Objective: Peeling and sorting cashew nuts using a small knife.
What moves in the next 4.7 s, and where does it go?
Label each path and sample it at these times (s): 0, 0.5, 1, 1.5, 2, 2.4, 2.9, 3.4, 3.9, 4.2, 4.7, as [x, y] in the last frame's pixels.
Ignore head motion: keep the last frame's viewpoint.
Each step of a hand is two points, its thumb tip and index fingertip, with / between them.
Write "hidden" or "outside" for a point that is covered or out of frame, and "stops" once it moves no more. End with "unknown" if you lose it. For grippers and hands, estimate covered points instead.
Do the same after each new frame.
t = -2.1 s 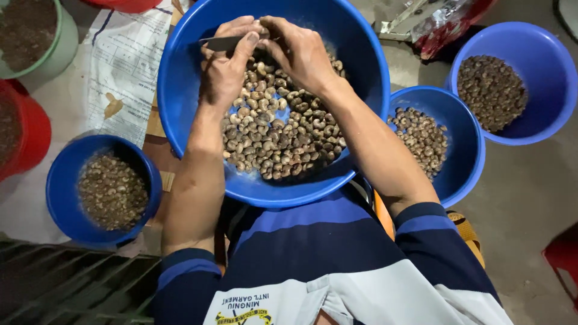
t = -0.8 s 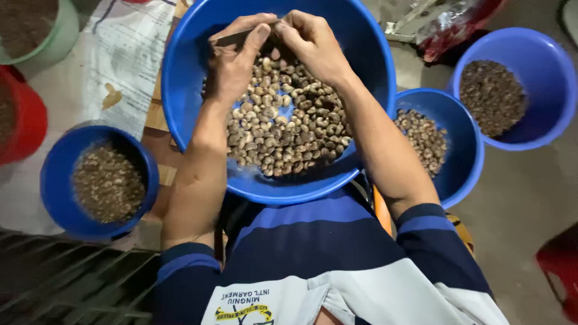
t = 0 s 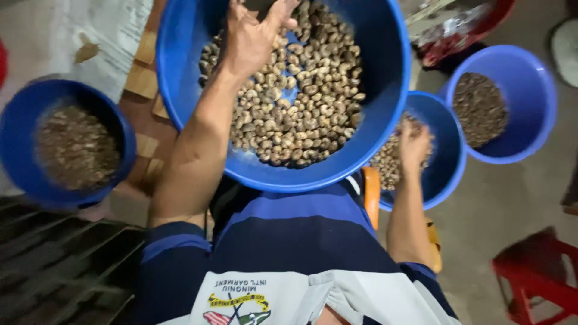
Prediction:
left hand: [288, 0]/outside outside/[296, 9] outside/[281, 6] outside outside outside outside outside outside outside outside
right hand: [409, 120]/[414, 121] [327, 49]/[318, 22] [296, 31]/[296, 22] [310, 1]/outside [311, 4]/outside [314, 1]/outside [303, 11]/[309, 4] [306, 13]/outside [313, 3]/outside [313, 4]/[309, 1] outside

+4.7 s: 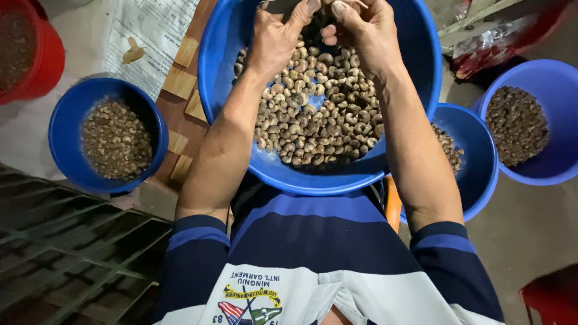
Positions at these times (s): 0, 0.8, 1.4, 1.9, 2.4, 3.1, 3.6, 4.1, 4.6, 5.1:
small knife: [284, 5] [289, 7] hidden hidden hidden hidden [274, 15] [274, 11] [284, 12] [288, 17]
cashew nut: hidden hidden hidden hidden hidden hidden hidden [312, 45] [323, 11] [327, 18]
left hand: [311, 2]/outside [317, 7]/[322, 6] [299, 13]/[303, 12] [304, 32]/[299, 36] [306, 6]/[309, 18] [295, 13]/[293, 27] [298, 5]/[285, 9] [299, 1]/[299, 11] [308, 9]/[313, 11] [315, 17]/[317, 14]
right hand: [336, 4]/[332, 3] [326, 18]/[333, 12] [438, 0]/outside [427, 139]/[437, 139] [364, 42]/[362, 29] [324, 66]/[324, 44] [319, 60]/[321, 41] [315, 54]/[317, 34] [328, 11]/[323, 12] [318, 29]/[316, 23]

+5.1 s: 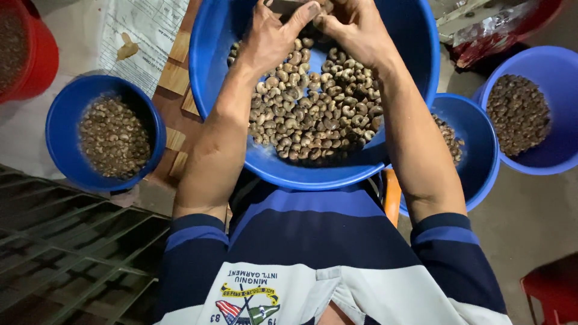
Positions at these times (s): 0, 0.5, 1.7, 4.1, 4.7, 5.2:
right hand: [316, 19]/[314, 12] [318, 21]/[316, 8] [320, 19]/[325, 14] [483, 106]/[483, 105] [297, 95]/[280, 69] [329, 6]/[324, 18]

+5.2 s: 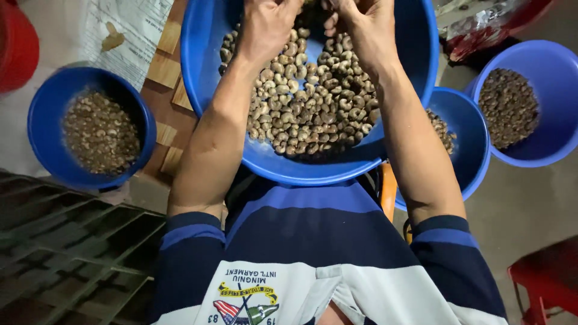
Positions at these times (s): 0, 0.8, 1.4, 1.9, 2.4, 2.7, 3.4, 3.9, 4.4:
left hand: outside/[305, 5] outside outside unknown
right hand: outside/[330, 4] outside [324, 1]/[332, 7] outside [412, 128]/[419, 128] [479, 64]/[486, 60] [312, 68]/[302, 41] [299, 59]/[295, 42] outside

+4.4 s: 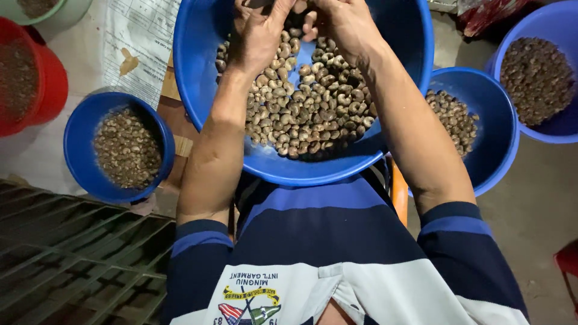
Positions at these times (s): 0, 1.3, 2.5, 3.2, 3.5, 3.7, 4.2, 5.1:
left hand: outside outside outside outside outside/[272, 18] unknown
right hand: outside outside outside outside outside [470, 49]/[461, 56] [479, 56]/[484, 48] [297, 32]/[296, 1]

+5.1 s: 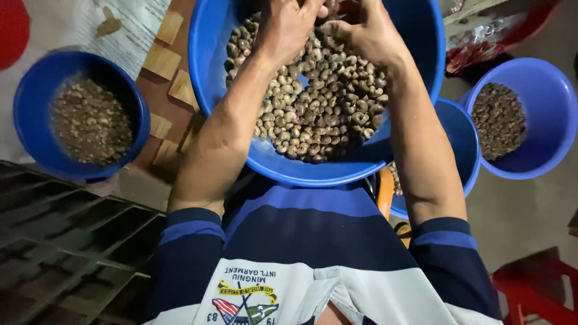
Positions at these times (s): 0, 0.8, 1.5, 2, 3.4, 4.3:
cashew nut: [331, 9] outside outside outside hidden hidden
left hand: outside outside outside outside outside/[317, 13] outside
right hand: [327, 30]/outside outside [335, 4]/outside [335, 3]/outside [414, 132]/[426, 131] [328, 48]/[329, 27]

